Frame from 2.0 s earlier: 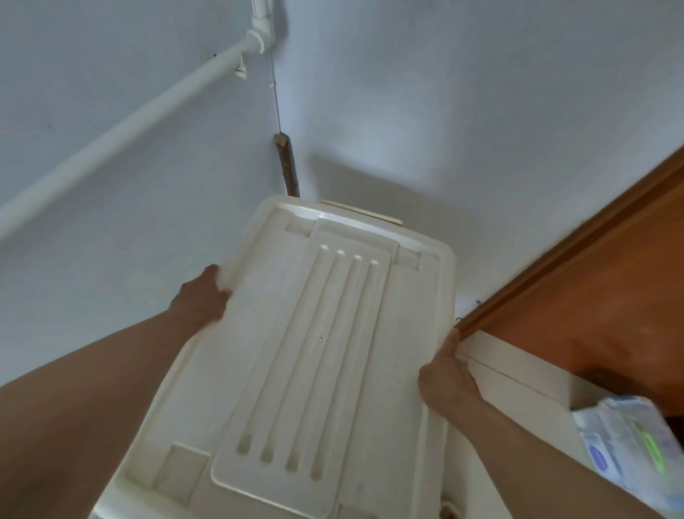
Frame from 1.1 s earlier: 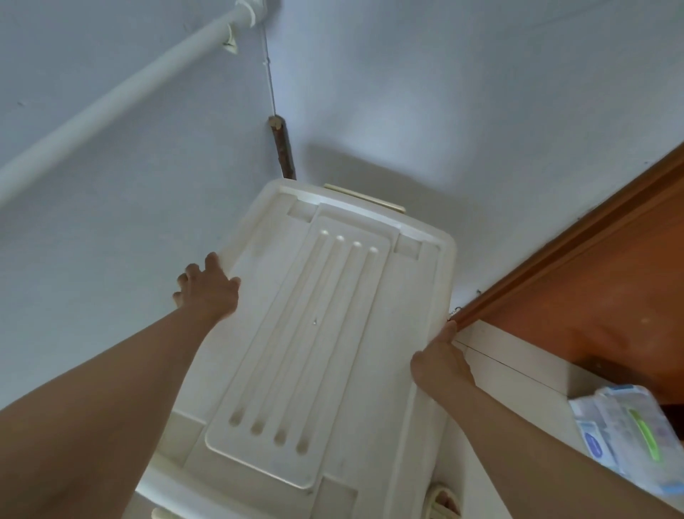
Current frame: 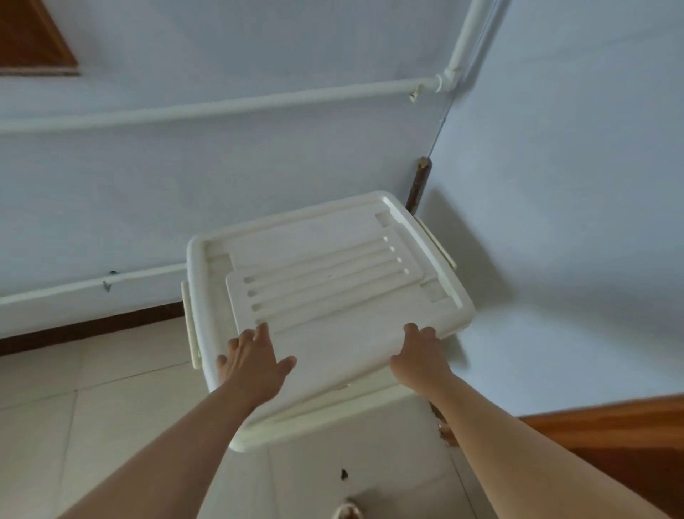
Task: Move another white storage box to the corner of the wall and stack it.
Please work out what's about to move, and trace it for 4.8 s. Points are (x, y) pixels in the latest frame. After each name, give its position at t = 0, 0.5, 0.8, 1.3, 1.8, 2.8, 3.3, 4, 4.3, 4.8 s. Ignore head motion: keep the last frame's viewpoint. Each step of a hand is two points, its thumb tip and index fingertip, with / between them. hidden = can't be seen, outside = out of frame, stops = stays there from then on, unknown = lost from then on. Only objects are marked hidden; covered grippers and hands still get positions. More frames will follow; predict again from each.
large white lidded storage box: (327, 289) (329, 283) (326, 281) (336, 288) (339, 282) (328, 286) stops
left hand: (293, 352)/(261, 319) (311, 394)/(293, 364) (288, 402)/(297, 372) (285, 404)/(299, 376) (287, 392)/(301, 365) (276, 397)/(286, 372) (285, 403)/(291, 363) (289, 386)/(308, 342) (286, 391)/(305, 342) (282, 389)/(304, 343)
right hand: (404, 358)/(405, 330) (410, 361)/(390, 323) (423, 356)/(402, 338) (439, 380)/(416, 370) (427, 355)/(404, 345) (418, 366)/(396, 351) (415, 366)/(392, 328) (407, 365)/(382, 325) (408, 366)/(383, 326) (409, 373)/(383, 330)

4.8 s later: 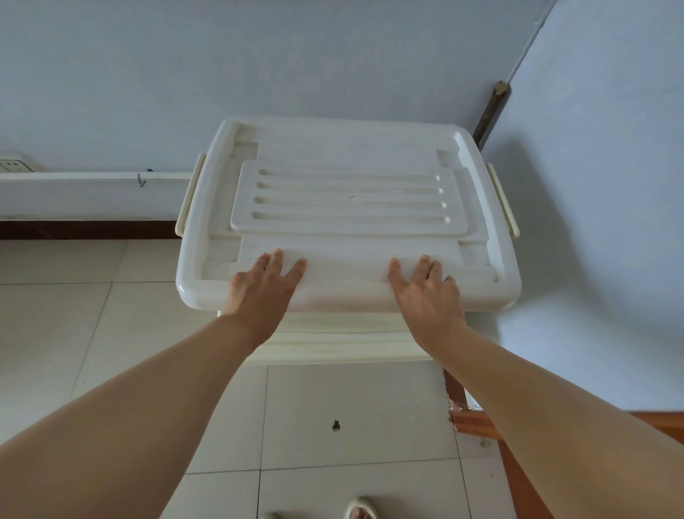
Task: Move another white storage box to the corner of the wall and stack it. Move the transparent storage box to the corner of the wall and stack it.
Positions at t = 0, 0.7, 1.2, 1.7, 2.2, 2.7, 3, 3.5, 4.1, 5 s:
left hand: (266, 292)/(301, 248) (270, 294)/(303, 248) (271, 295)/(303, 248) (309, 334)/(310, 250) (329, 366)/(314, 236) outside/(226, 399) outside unknown
right hand: (420, 313)/(399, 256) (420, 306)/(400, 254) (419, 312)/(400, 255) (422, 314)/(398, 240) (464, 337)/(423, 232) outside/(406, 399) outside unknown

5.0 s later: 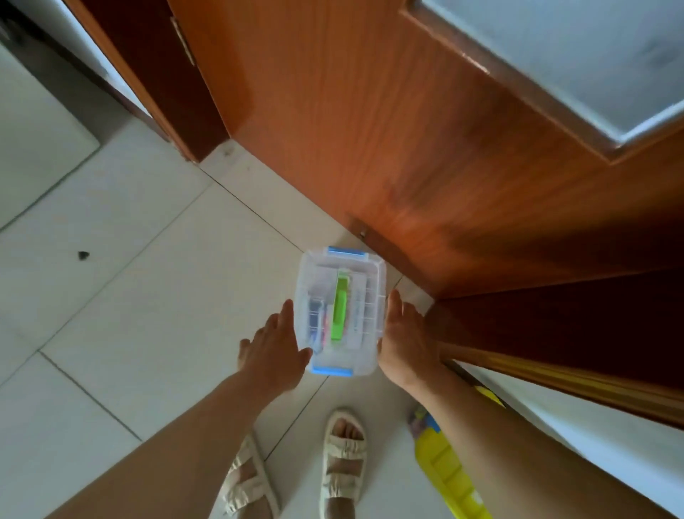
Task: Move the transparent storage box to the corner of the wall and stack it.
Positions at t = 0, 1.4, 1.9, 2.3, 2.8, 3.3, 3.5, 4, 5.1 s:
transparent box with green handle: (340, 311) (280, 294) outside hidden hidden hidden hidden hidden outside
left hand: (308, 344)/(287, 293) (240, 321)/(199, 259) outside unknown
right hand: (374, 329)/(395, 285) (301, 303)/(336, 238) outside unknown

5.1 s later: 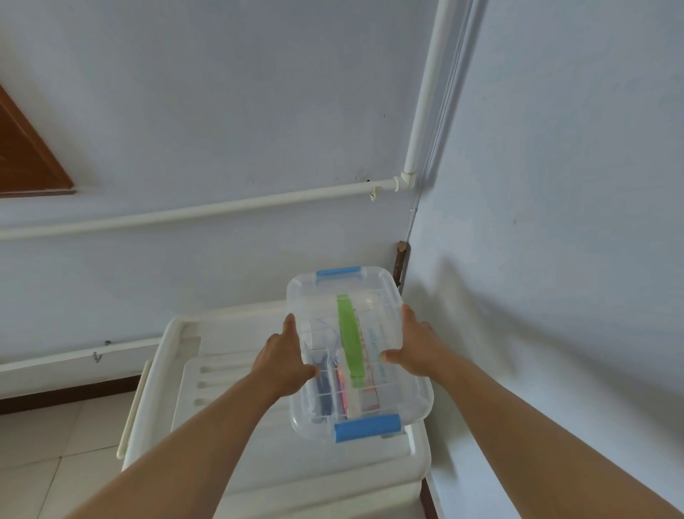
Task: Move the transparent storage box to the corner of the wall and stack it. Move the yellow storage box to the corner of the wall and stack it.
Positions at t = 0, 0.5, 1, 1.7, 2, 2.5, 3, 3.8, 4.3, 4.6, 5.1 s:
left hand: (319, 366)/(288, 308) (312, 357)/(279, 319) (303, 401)/(265, 346) outside unknown
right hand: (381, 353)/(397, 308) (371, 349)/(393, 305) (385, 400)/(408, 333) outside unknown

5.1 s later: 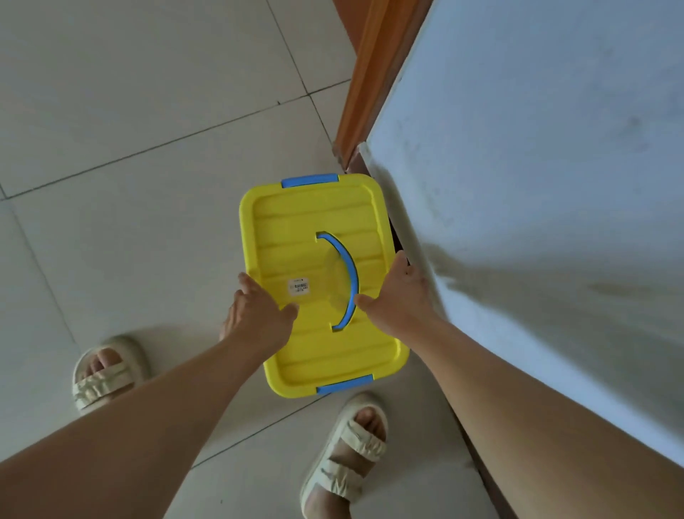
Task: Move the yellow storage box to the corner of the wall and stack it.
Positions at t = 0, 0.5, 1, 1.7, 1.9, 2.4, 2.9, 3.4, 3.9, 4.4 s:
yellow-lidded box with blue handle: (323, 284) (321, 283) (231, 271) hidden hidden hidden hidden hidden hidden hidden
left hand: (295, 303)/(244, 276) (286, 307)/(246, 283) (162, 297)/(114, 266) unknown
right hand: (355, 294)/(401, 251) (346, 292)/(396, 246) (263, 280)/(325, 243) unknown

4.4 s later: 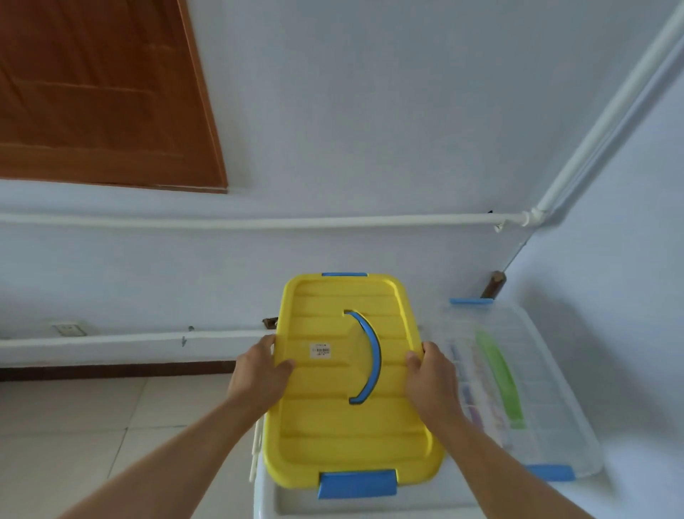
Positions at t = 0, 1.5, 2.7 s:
yellow-lidded box with blue handle: (348, 367) (357, 371) (358, 380)
left hand: (291, 356)/(280, 335) (343, 509)/(344, 409) (317, 481)/(343, 421)
right hand: (414, 348)/(420, 351) (414, 478)/(383, 408) outside/(407, 461)

